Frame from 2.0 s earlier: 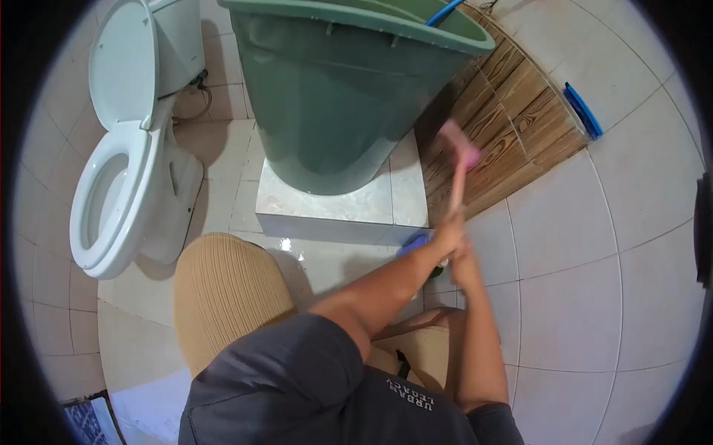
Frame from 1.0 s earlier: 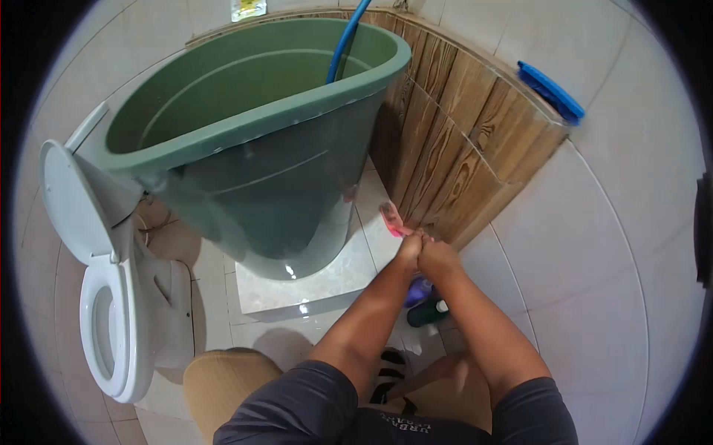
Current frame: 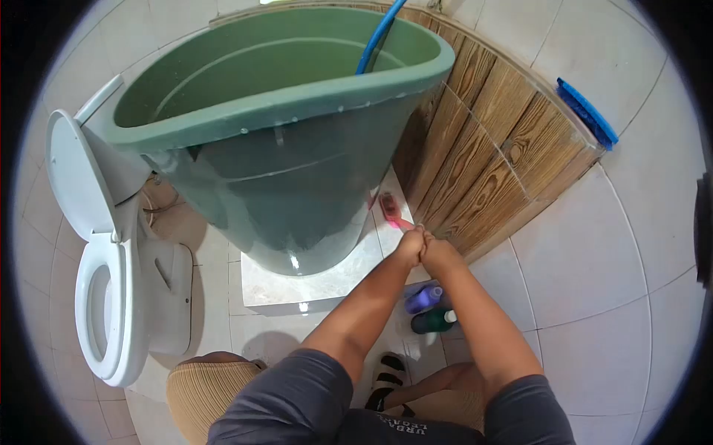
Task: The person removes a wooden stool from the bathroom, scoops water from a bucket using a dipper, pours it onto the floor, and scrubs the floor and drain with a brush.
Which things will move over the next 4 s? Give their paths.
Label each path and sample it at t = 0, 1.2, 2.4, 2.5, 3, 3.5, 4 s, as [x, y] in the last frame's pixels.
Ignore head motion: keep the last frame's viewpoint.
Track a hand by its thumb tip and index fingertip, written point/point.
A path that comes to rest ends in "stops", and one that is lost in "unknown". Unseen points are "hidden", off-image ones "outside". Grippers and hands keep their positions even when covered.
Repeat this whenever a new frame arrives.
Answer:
pink long-handled scrub brush: [401, 224] [385, 286] [264, 318] [297, 330] [383, 363] [404, 333] [398, 335]
left hand: [419, 222]/[428, 233] [418, 293]/[422, 308] [298, 310]/[302, 326] [341, 329]/[349, 343] [394, 390]/[391, 399] [404, 360]/[405, 369] [390, 363]/[392, 372]
right hand: [426, 247]/[427, 232] [418, 319]/[422, 309] [302, 348]/[297, 328] [344, 368]/[342, 347] [384, 394]/[380, 404] [388, 357]/[384, 359] [374, 361]/[375, 361]

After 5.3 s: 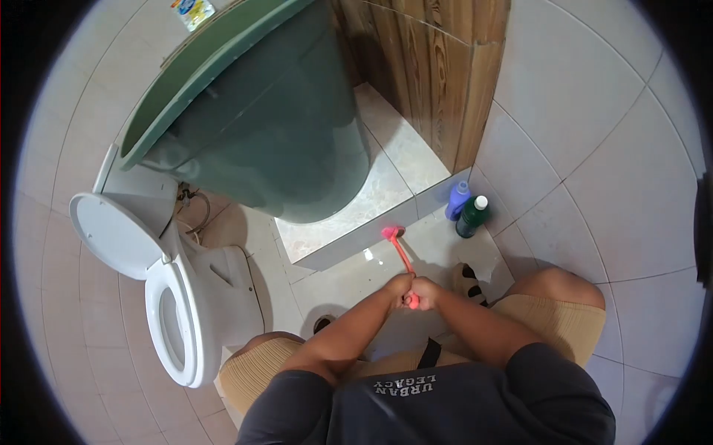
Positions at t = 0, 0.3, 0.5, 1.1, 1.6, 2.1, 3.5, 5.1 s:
pink long-handled scrub brush: [402, 256] [376, 263] [359, 275] [347, 280] [322, 289] [312, 292] [301, 294] [319, 279]
left hand: [414, 274]/[418, 283] [395, 287]/[401, 292] [382, 297]/[385, 292] [362, 304]/[363, 298] [349, 301]/[349, 296] [339, 308]/[328, 294] [319, 298]/[303, 297] [349, 310]/[340, 293]
right hand: [402, 284]/[399, 284] [387, 293]/[385, 292] [372, 292]/[368, 295] [357, 291]/[352, 295] [331, 301]/[328, 305] [330, 300]/[325, 307] [320, 294]/[311, 299] [343, 290]/[335, 291]

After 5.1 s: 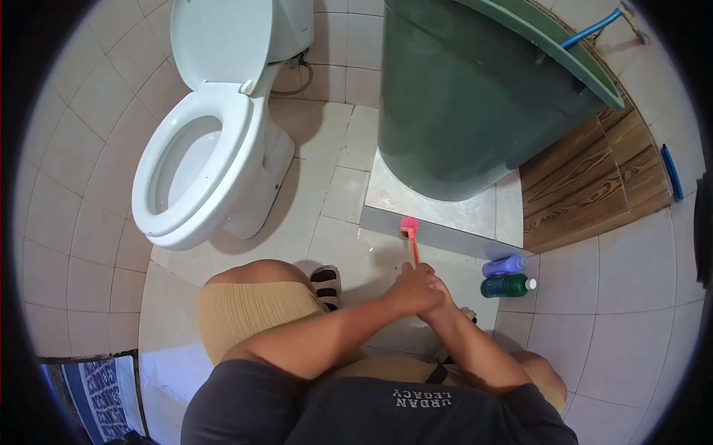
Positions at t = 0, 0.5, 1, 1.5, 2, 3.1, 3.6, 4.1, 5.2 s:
pink long-handled scrub brush: [413, 246] [442, 249] [453, 255] [449, 259] [458, 263] [490, 270] [520, 268] [518, 252] [528, 212]
left hand: [436, 294]/[426, 272] [465, 297]/[462, 282] [466, 298]/[461, 285] [465, 293]/[464, 286] [463, 290]/[460, 280] [487, 305]/[489, 290] [515, 324]/[519, 299] [538, 314]/[534, 293] [547, 243]/[539, 227]
right hand: [418, 269]/[413, 265] [449, 279]/[445, 276] [461, 281]/[459, 276] [452, 273]/[450, 270] [452, 276]/[450, 273] [466, 290]/[463, 288] [508, 303]/[502, 299] [535, 290]/[538, 275] [524, 257]/[529, 246]

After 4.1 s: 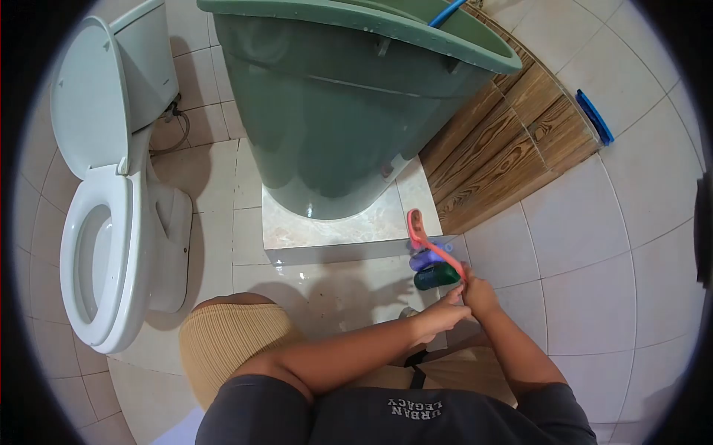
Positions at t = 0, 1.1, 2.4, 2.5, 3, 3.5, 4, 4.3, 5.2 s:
pink long-handled scrub brush: [435, 248] [433, 204] [286, 234] [304, 246] [251, 218] [253, 236] [289, 247] [275, 230] [361, 257]
left hand: [471, 312]/[463, 287] [463, 230]/[450, 215] [311, 231]/[313, 225] [335, 241]/[331, 234] [271, 217]/[271, 211] [292, 229]/[286, 222] [331, 239]/[326, 231] [310, 233]/[309, 223] [412, 265]/[396, 253]
right hand: [465, 281]/[464, 264] [444, 250]/[446, 237] [321, 250]/[325, 238] [341, 262]/[345, 249] [297, 240]/[297, 229] [298, 248]/[295, 232] [336, 266]/[335, 245] [329, 255]/[331, 242] [408, 286]/[408, 266]

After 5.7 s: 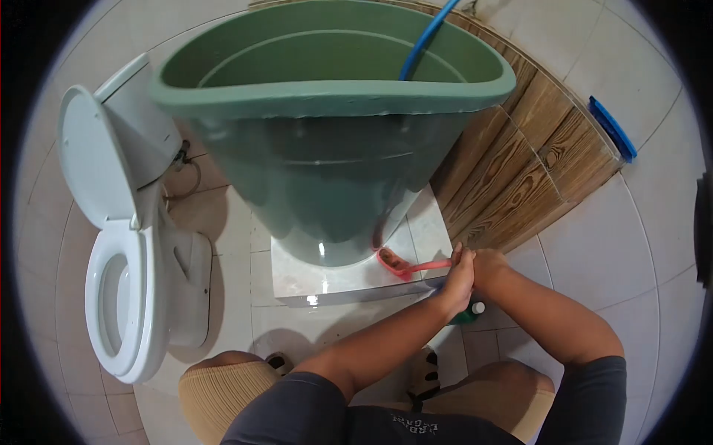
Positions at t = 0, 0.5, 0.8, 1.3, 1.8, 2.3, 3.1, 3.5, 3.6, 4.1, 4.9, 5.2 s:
pink long-handled scrub brush: [417, 267] [430, 214] [459, 262] [440, 215] [444, 260] [425, 269] [406, 309] [464, 279] [466, 280] [385, 307] [461, 227] [461, 205]
left hand: [471, 251]/[462, 245] [468, 215]/[462, 208] [495, 265]/[490, 258] [467, 216]/[473, 228] [477, 273]/[472, 260] [449, 291]/[448, 284] [439, 335]/[444, 329] [487, 307]/[484, 304] [491, 306]/[487, 304] [428, 325]/[430, 322] [472, 247]/[475, 232] [473, 222]/[474, 210]
right hand: [474, 279]/[472, 269] [461, 238]/[464, 227] [484, 292]/[483, 277] [460, 254]/[461, 239] [458, 294]/[456, 276] [440, 323]/[443, 304] [453, 363]/[451, 346] [495, 324]/[494, 309] [497, 323]/[495, 308] [444, 344]/[437, 330] [506, 252]/[511, 233] [503, 242]/[512, 207]

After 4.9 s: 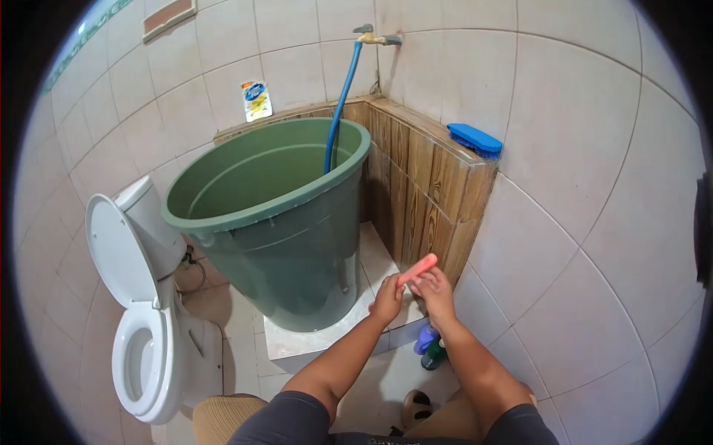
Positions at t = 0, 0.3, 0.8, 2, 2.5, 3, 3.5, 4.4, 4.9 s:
pink long-handled scrub brush: [405, 277] [405, 258] [400, 256] hidden [388, 177] stops
gray plastic water dipper: hidden hidden hidden [282, 246] [282, 246] [282, 246] [283, 244] [277, 250] [249, 150]
left hand: [403, 288]/[403, 276] [401, 269]/[400, 260] [403, 268]/[387, 246] [211, 219]/[203, 224] [202, 208]/[200, 209] [196, 191]/[197, 194] [200, 186]/[200, 184] [203, 191]/[205, 188] [297, 45]/[299, 43]
right hand: [420, 282]/[426, 266] [413, 276]/[419, 246] [414, 280]/[421, 248] [296, 188]/[305, 185] [306, 178]/[303, 181] [284, 177]/[286, 180] [303, 239]/[305, 232] [296, 244]/[304, 250] [274, 148]/[286, 163]

